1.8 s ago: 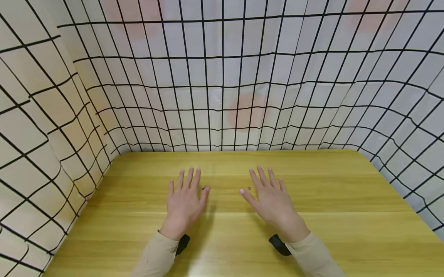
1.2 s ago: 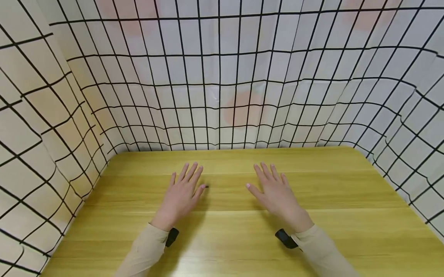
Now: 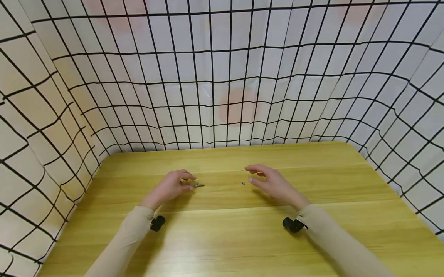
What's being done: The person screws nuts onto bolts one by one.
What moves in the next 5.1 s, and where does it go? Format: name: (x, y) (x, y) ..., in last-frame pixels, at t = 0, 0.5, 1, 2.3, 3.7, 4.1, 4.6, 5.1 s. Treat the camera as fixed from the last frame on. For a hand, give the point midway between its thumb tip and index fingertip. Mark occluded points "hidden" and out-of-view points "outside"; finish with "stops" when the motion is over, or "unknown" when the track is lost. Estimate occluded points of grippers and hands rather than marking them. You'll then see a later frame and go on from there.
small metal bolt: (199, 185) (199, 185) (198, 186) (199, 186) (197, 180) (198, 177) (198, 172) (198, 172)
small metal nut: (243, 183) (243, 183) (243, 183) (243, 183) (243, 184) (244, 182) (243, 178) (242, 173)
left hand: (204, 182) (205, 184) (206, 185) (207, 185) (204, 180) (204, 176) (205, 172) (205, 171)
right hand: (255, 173) (253, 176) (251, 178) (251, 183) (251, 183) (251, 182) (251, 178) (250, 173)

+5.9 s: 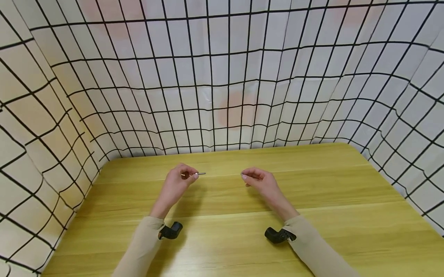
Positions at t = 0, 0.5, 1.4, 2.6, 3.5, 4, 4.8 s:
small metal bolt: (201, 174) (204, 175) (211, 175) (217, 176) stops
small metal nut: (242, 174) (240, 173) (234, 173) (226, 175) stops
left hand: (207, 174) (210, 174) (217, 174) (222, 176) stops
right hand: (250, 175) (247, 173) (242, 174) (234, 174) stops

